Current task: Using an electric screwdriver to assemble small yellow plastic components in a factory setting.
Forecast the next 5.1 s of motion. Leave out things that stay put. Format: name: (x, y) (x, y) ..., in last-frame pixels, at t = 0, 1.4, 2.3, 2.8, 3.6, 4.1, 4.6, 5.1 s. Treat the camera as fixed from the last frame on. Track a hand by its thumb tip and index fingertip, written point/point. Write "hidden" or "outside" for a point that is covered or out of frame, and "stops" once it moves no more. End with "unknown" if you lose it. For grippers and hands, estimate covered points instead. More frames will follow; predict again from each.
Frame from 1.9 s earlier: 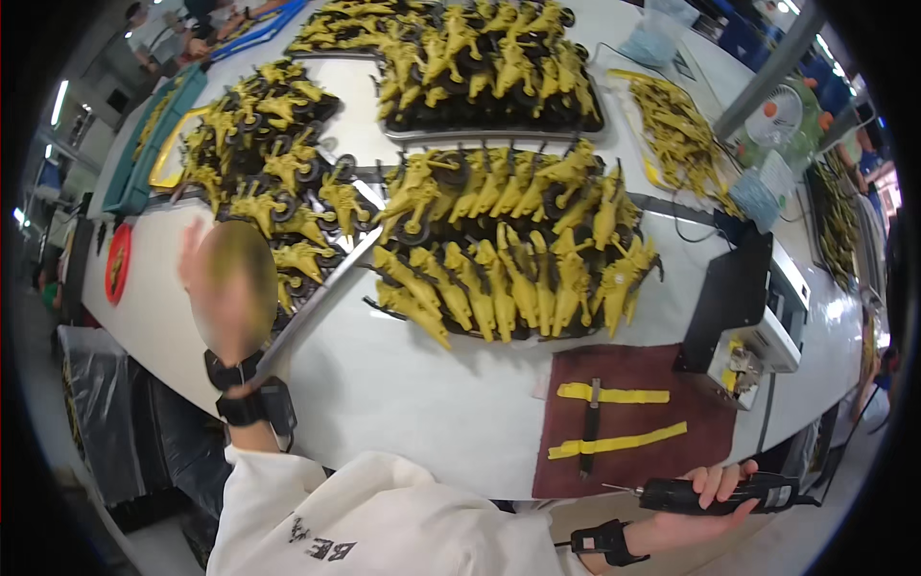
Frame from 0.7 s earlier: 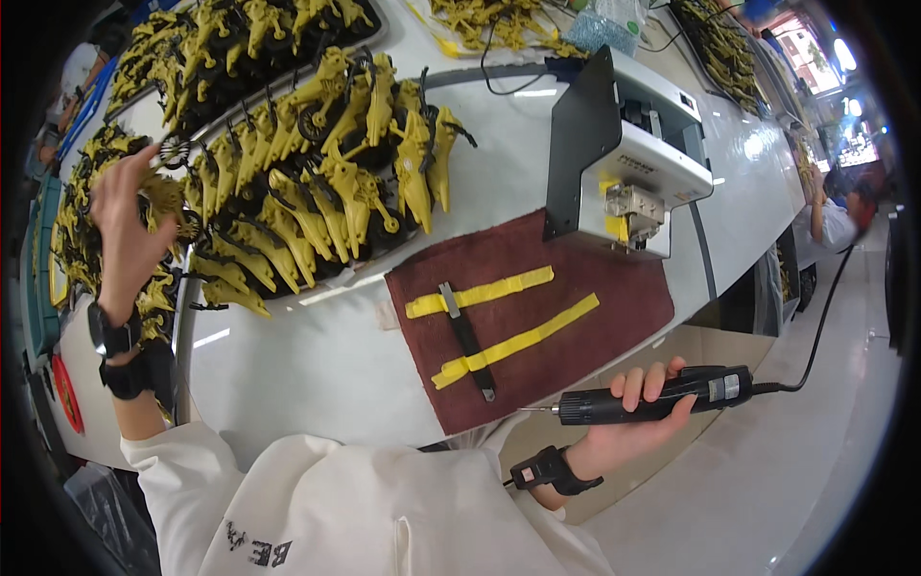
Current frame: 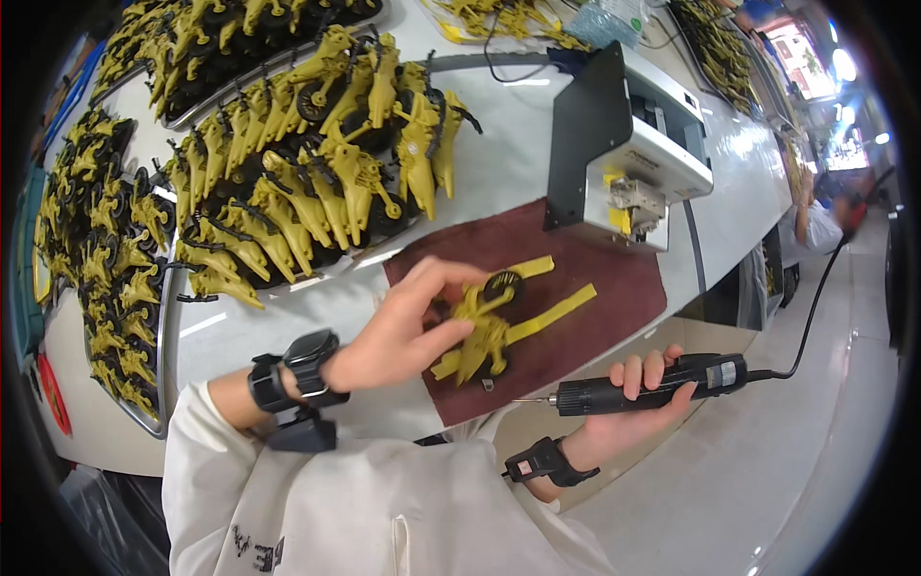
black electric screwdriver: (651, 384) (750, 265) (662, 314) (791, 288) (660, 374) (651, 375) (750, 252) (772, 240)
yellow toy motorcycle: (479, 328) (488, 305) stops
left hand: (468, 331)/(480, 279) (490, 386)/(519, 329) (496, 382)/(519, 325) (494, 382)/(518, 327) (494, 382)/(520, 329) (491, 380)/(513, 326) (490, 380)/(514, 325) unknown
right hand: (694, 382)/(678, 344) (771, 246)/(769, 199) (602, 307)/(636, 259) (832, 264)/(817, 232) (624, 386)/(670, 316) (596, 386)/(625, 327) (750, 215)/(746, 204) (765, 196)/(768, 196)

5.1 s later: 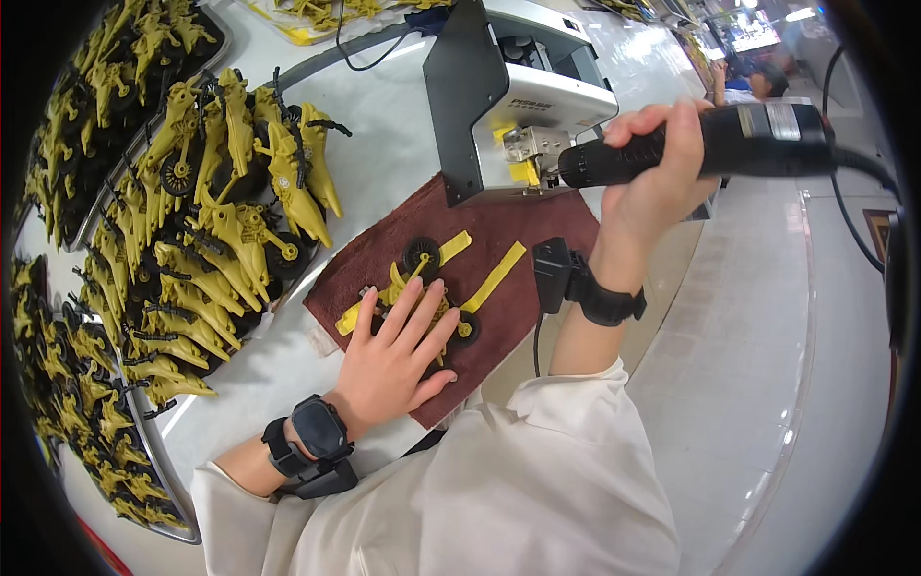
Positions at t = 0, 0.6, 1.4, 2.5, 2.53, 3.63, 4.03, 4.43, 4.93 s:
black electric screwdriver: (698, 145) (595, 409) (545, 407) (569, 320) (563, 318) (694, 279) (674, 207) (586, 240) (566, 217)
right hand: (678, 101)/(681, 99) (557, 461)/(615, 361) (470, 454)/(496, 368) (616, 375)/(596, 215) (607, 373)/(588, 208) (761, 296)/(737, 180) (693, 180)/(681, 128) (594, 233)/(577, 131) (588, 203)/(571, 130)

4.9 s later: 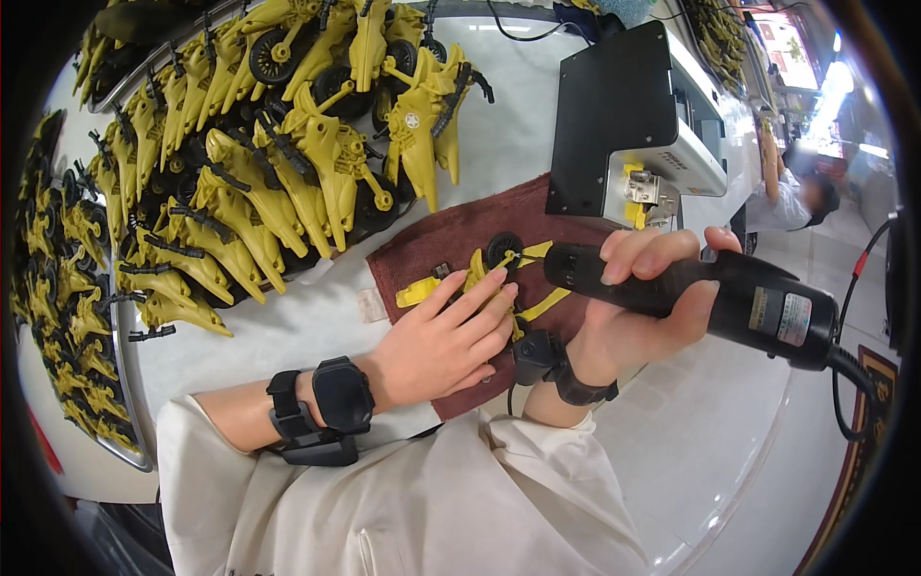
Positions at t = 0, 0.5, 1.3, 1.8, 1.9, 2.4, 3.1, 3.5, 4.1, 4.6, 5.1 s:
black electric screwdriver: (694, 294) (690, 293) (685, 438) outside outside outside outside (722, 557) (694, 551) (670, 495) (720, 426)
yellow toy motorcycle: (478, 295) (480, 296) (498, 312) (488, 336) (413, 365) (48, 373) hidden hidden hidden hidden hidden
yellow toy motorcycle: (283, 22) (283, 22) (283, 22) (283, 22) (283, 22) (283, 22) (283, 22) outside outside (155, 15) (485, 295)
left hand: (489, 369)/(508, 320) (488, 370)/(507, 319) (491, 363)/(518, 333) (496, 381)/(512, 328) (429, 403)/(411, 342) unknown
right hand: (727, 298)/(717, 218) (714, 309)/(718, 217) (677, 494)/(742, 414) outside outside outside outside outside outside (682, 535)/(707, 511) (747, 465)/(777, 401)

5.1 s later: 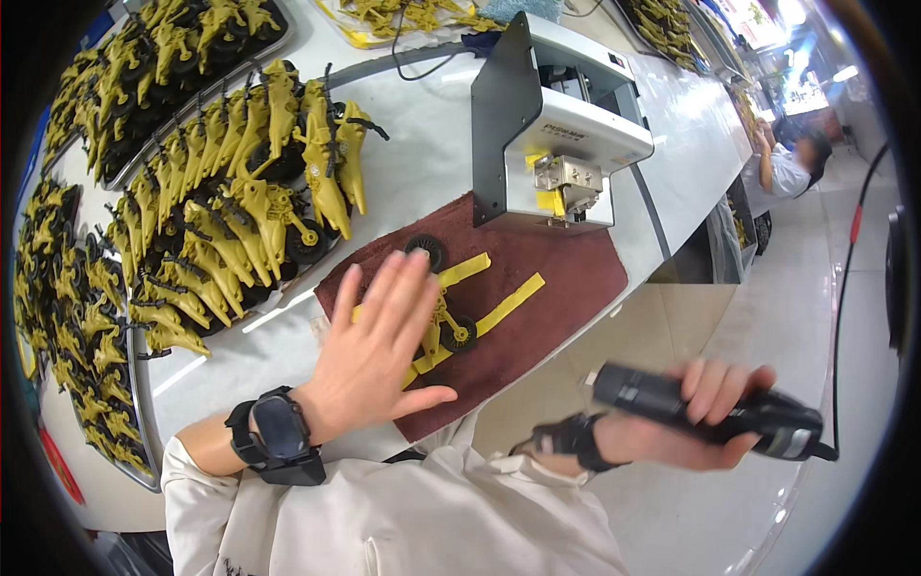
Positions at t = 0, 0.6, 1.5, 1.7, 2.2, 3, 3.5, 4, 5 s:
black electric screwdriver: (705, 409) (698, 200) (600, 334) (580, 322) (554, 294) (653, 308) (513, 312) (726, 308) (551, 215)
left hand: (448, 390)/(421, 282) (445, 405)/(452, 325) (439, 395)/(455, 324) (441, 395)/(454, 327) (442, 395)/(445, 337) (442, 397)/(455, 325) (438, 396)/(444, 338) (441, 397)/(453, 323) (439, 396)/(452, 321)
right hand: (752, 449)/(777, 360) (686, 184)/(704, 142) (605, 376)/(641, 249) (570, 349)/(616, 240) (490, 322)/(537, 238) (673, 307)/(684, 226) (451, 327)/(519, 226) (800, 317)/(794, 225) (511, 215)/(528, 148)

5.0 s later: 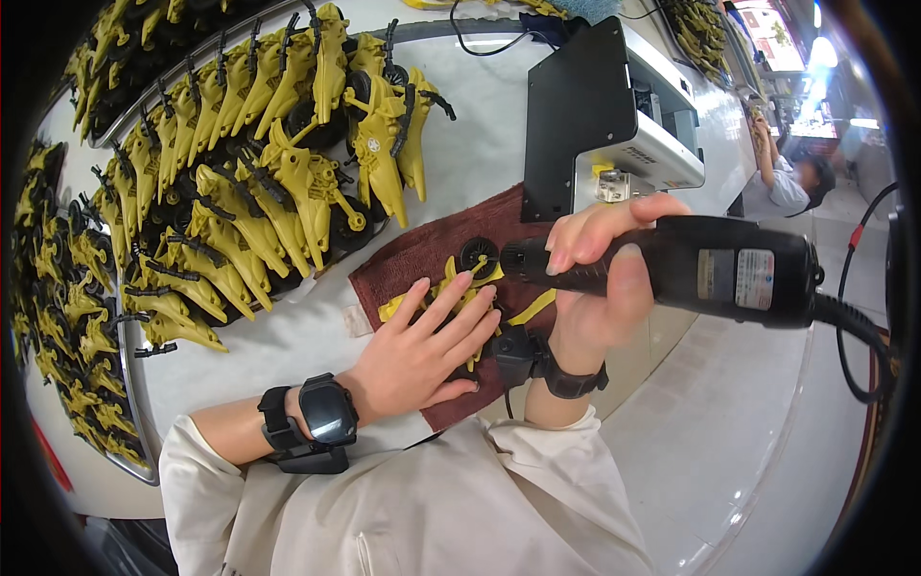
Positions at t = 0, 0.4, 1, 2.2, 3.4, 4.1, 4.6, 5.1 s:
black electric screwdriver: (665, 265) (687, 302) (712, 366) (655, 405) (699, 388) (601, 460) (676, 378) (675, 298)
yellow toy motorcycle: (458, 304) (450, 300) (459, 303) (455, 303) (461, 305) (463, 310) (485, 308) (171, 391)
left hand: (471, 387)/(495, 316) (464, 383)/(483, 310) (476, 380)/(494, 311) (467, 373)/(492, 314) (476, 374)/(497, 314) (469, 369)/(498, 317) (480, 378)/(517, 313) (237, 433)/(128, 361)
right hand: (634, 259)/(647, 189) (624, 306)/(654, 203) (707, 354)/(733, 303) (636, 478)/(664, 337) (721, 467)/(738, 317) (567, 532)/(590, 399) (701, 412)/(706, 315) (636, 279)/(683, 249)

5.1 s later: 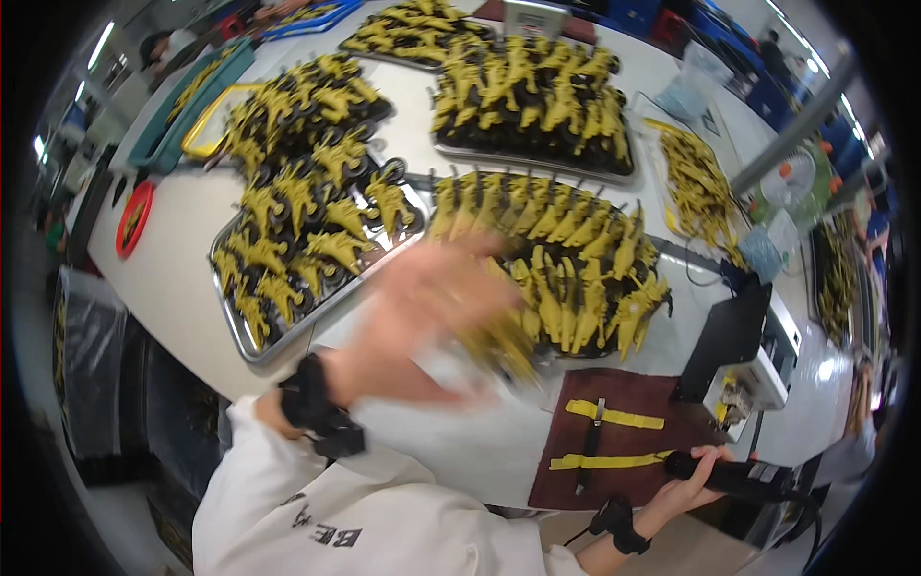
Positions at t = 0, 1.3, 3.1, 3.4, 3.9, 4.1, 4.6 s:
black electric screwdriver: (731, 477) (724, 487) (728, 490) (749, 467) (740, 489) (718, 503) (709, 497)
yellow toy motorcycle: (636, 308) (632, 298) (607, 436) (606, 435) (611, 432) stops
left hand: (481, 386)/(511, 297) (601, 344)/(622, 304) (566, 491)/(619, 458) (565, 493)/(619, 458) (577, 484)/(619, 451) (588, 459)/(619, 438) (587, 464)/(603, 453)
right hand: (713, 453)/(749, 447) (708, 457)/(744, 458) (715, 469)/(757, 450) (747, 433)/(774, 438) (742, 464)/(773, 463) (719, 513)/(765, 477) (718, 504)/(752, 467)

